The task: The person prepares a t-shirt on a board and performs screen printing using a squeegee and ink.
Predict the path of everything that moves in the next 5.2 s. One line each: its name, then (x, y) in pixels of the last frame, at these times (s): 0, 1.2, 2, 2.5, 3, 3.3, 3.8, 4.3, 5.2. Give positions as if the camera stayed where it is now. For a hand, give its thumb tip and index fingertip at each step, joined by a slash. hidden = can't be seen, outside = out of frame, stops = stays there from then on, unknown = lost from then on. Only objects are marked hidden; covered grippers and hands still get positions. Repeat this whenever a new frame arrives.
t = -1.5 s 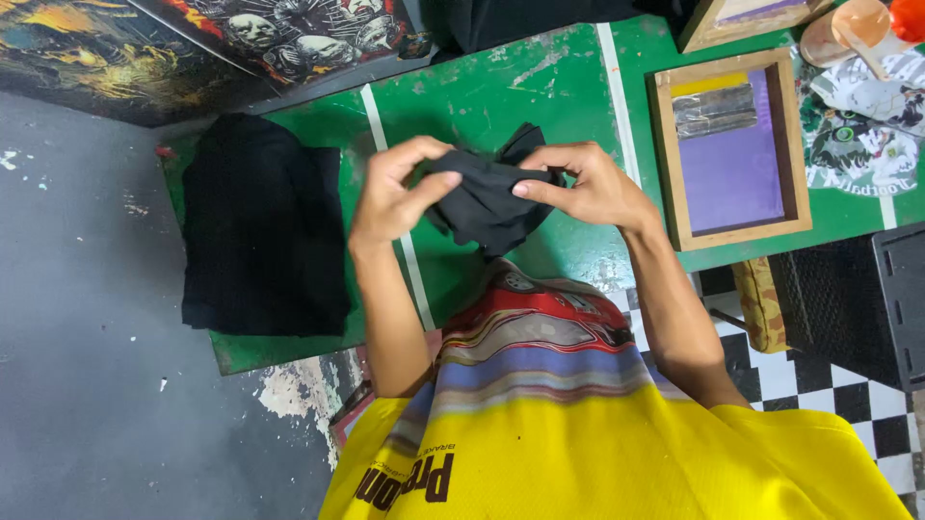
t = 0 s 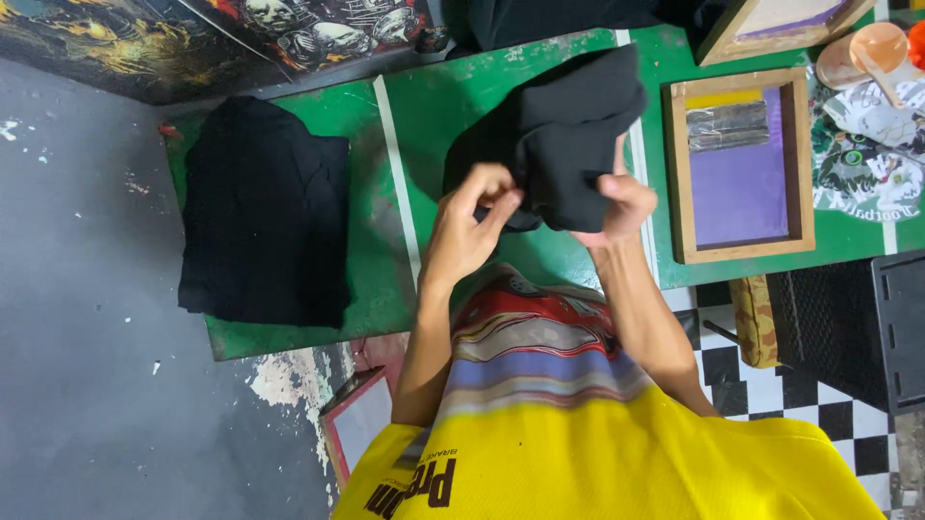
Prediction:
black t-shirt: (549, 144) (537, 188) (533, 181) (554, 213) (540, 181) (527, 185) (517, 181) (511, 174) (516, 185)
left hand: (518, 197)/(508, 184) (514, 193)/(495, 176) (531, 208)/(526, 222) (525, 199)/(575, 204) (474, 194)/(471, 220) (447, 201)/(466, 192) (480, 214)/(474, 232) (513, 222)/(508, 238) (469, 206)/(454, 184)
right hand: (607, 185)/(595, 96) (555, 204)/(562, 140) (591, 134)/(599, 115) (644, 183)/(563, 194) (580, 194)/(575, 181) (669, 209)/(621, 193) (546, 208)/(528, 205) (527, 202)/(522, 208) (540, 212)/(534, 205)

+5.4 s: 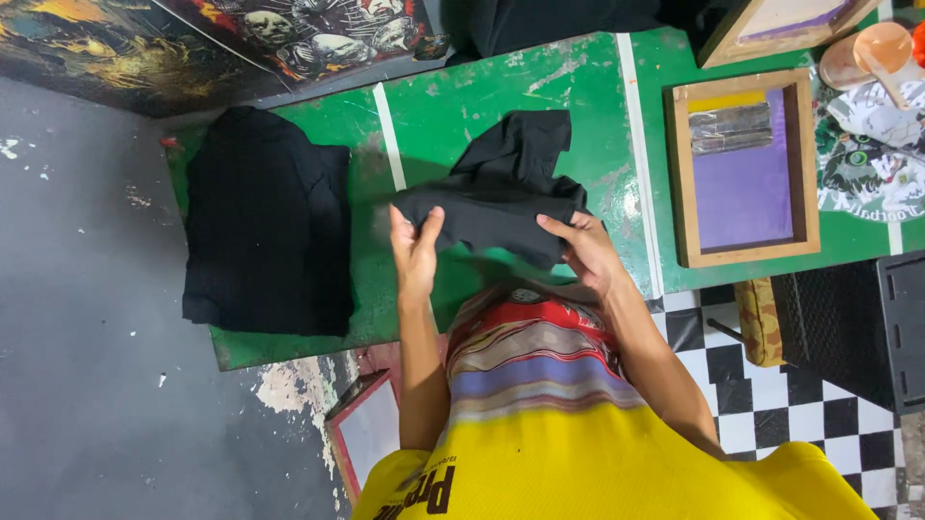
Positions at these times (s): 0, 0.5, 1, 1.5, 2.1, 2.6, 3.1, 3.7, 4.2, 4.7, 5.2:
black t-shirt: (506, 192) (521, 187) (507, 185) (499, 189) (506, 181) (508, 181) (518, 186) (522, 168) (532, 166) (542, 175) (524, 161)
left hand: (440, 210)/(426, 194) (438, 231)/(453, 204) (451, 211)/(449, 194) (462, 219)/(468, 224) (481, 218)/(483, 235) (470, 237)/(464, 211) (481, 255)/(460, 221) (531, 226)/(527, 222) (588, 216)/(576, 180) (542, 217)/(535, 209) (559, 223)/(556, 205)
right hand: (541, 222)/(543, 227) (589, 220)/(613, 221) (557, 254)/(550, 237) (564, 194)/(503, 223) (519, 235)/(527, 212) (532, 231)/(555, 237) (567, 219)/(564, 222) (565, 227)/(562, 216) (602, 211)/(599, 208) (657, 156)/(646, 152) (564, 199)/(599, 165)

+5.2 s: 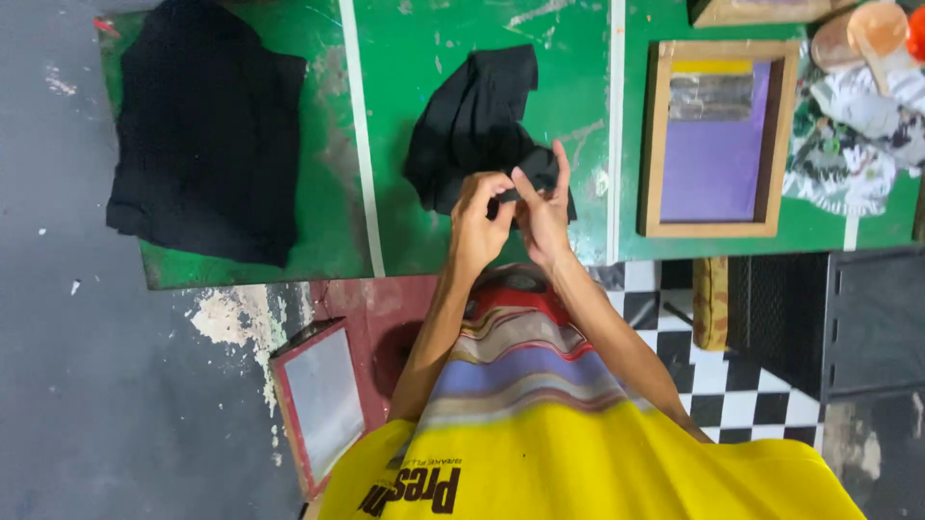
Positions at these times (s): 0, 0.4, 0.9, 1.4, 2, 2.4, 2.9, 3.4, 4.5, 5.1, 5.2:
black t-shirt: (480, 133) (467, 144) (460, 137) (491, 139) (534, 134) (504, 134) (507, 136) (510, 134) (509, 145) (507, 155) (508, 159)
left hand: (509, 206)/(507, 187) (427, 201)/(422, 177) (459, 201)/(461, 193) (447, 140)/(453, 144) (493, 201)/(499, 150) (513, 175)/(507, 172) (512, 196)/(507, 177) (507, 200)/(506, 180) (487, 203)/(476, 201) (492, 214)/(494, 193) (482, 206)/(480, 199)
right hand: (519, 180)/(560, 147) (531, 179)/(534, 168) (487, 203)/(506, 148) (511, 193)/(514, 191) (614, 114)/(581, 98) (570, 197)/(610, 146) (581, 175)/(583, 163) (537, 200)/(533, 184) (557, 179)/(552, 159) (524, 204)/(524, 185) (534, 192)/(537, 172)

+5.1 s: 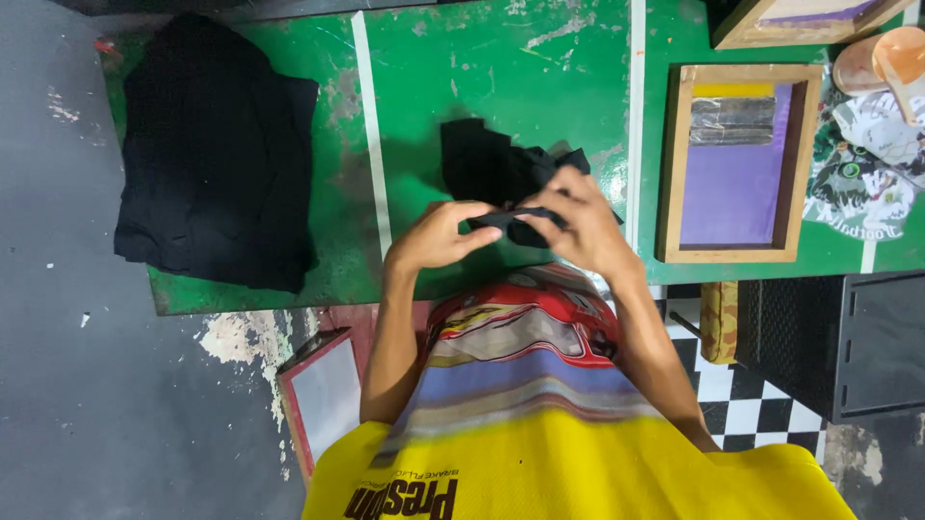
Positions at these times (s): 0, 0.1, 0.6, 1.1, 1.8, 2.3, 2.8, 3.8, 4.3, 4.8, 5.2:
black t-shirt: (513, 176) (515, 181) (529, 196) (508, 205) (553, 153) (578, 168) (585, 157) (526, 202) (535, 194) (540, 197) (553, 196)
left hand: (499, 235)/(500, 213) (488, 226)/(486, 219) (495, 237)/(482, 232) (497, 237)/(483, 235) (540, 166)/(518, 127) (546, 206)/(513, 204) (502, 205)/(497, 191) (481, 206)/(520, 215) (473, 206)/(483, 194) (468, 213)/(463, 240) (487, 225)/(481, 245)
right hand: (530, 224)/(530, 206) (540, 214)/(544, 194) (525, 249)/(530, 237) (522, 251)/(521, 225) (571, 247)/(574, 137) (570, 251)/(622, 126) (625, 189)/(657, 109) (583, 221)/(551, 245) (567, 205)/(556, 184) (507, 230)/(526, 241) (513, 215)/(522, 191)

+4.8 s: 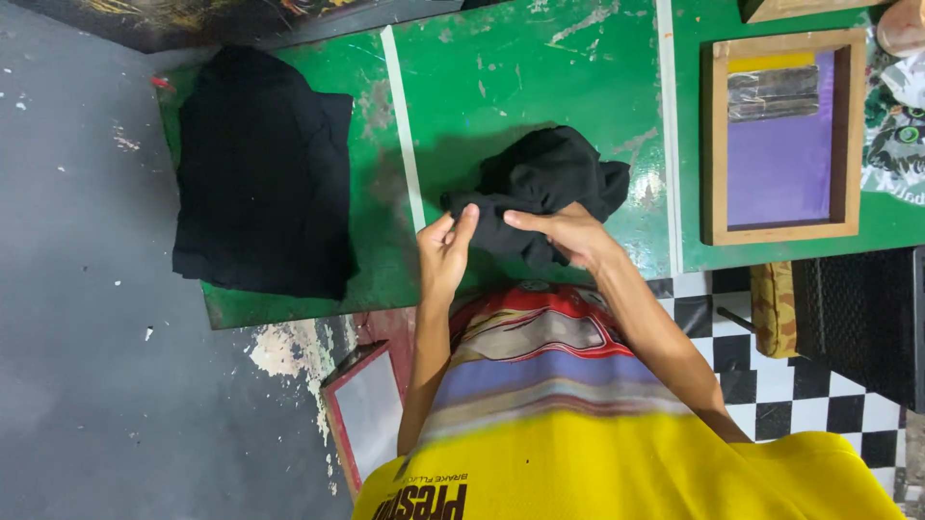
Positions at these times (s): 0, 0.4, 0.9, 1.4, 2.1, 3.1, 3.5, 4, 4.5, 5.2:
black t-shirt: (542, 185) (554, 183) (542, 191) (537, 199) (529, 184) (512, 193) (504, 200) (507, 210) (548, 198) (562, 211)
left hand: (469, 207)/(467, 233) (492, 217)/(488, 237) (452, 209)/(458, 211) (439, 229)/(442, 243) (432, 240)/(434, 220) (468, 206)/(467, 231) (469, 225)/(459, 214) (445, 239)/(425, 214) (538, 217)/(535, 202) (525, 206)/(520, 169)
right hand: (513, 221)/(534, 230) (513, 204)/(524, 180) (552, 203)/(555, 191) (588, 242)/(587, 221) (533, 256)/(536, 250) (507, 208)/(523, 185) (524, 201)/(531, 190) (553, 194)/(551, 185) (553, 209)/(550, 199) (542, 199)/(548, 202)

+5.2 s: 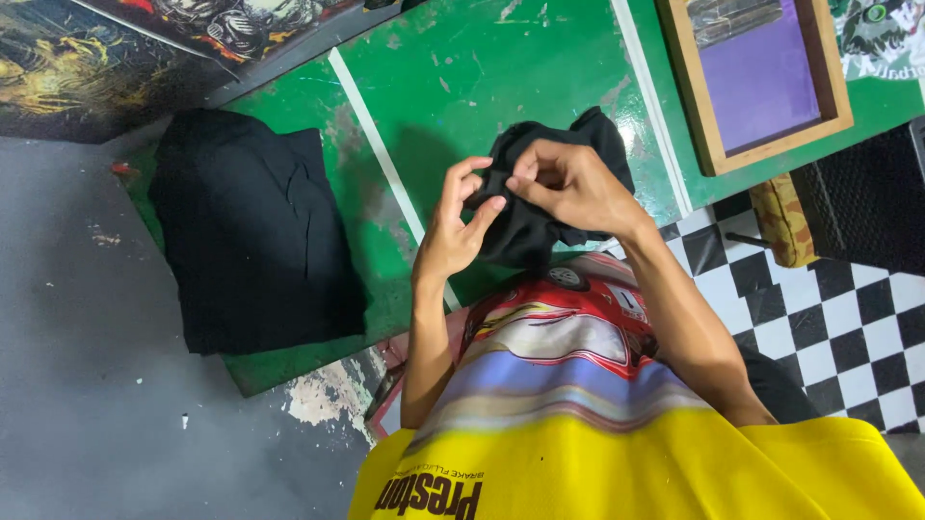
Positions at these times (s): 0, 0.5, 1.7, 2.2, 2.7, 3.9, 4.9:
black t-shirt: (535, 195) (550, 190) (486, 176) (491, 184) (513, 192) (478, 163) (475, 148)
left hand: (498, 198)/(483, 163) (477, 195)/(472, 186) (503, 215)/(468, 175) (507, 200)/(476, 151) (463, 188)/(470, 174) (370, 151)/(318, 120) (475, 160)/(509, 162)
right hand: (511, 189)/(518, 190) (567, 161)/(577, 146) (507, 163)/(500, 154) (520, 196)/(491, 151) (502, 199)/(491, 178) (539, 200)/(540, 158) (529, 196)/(544, 152)

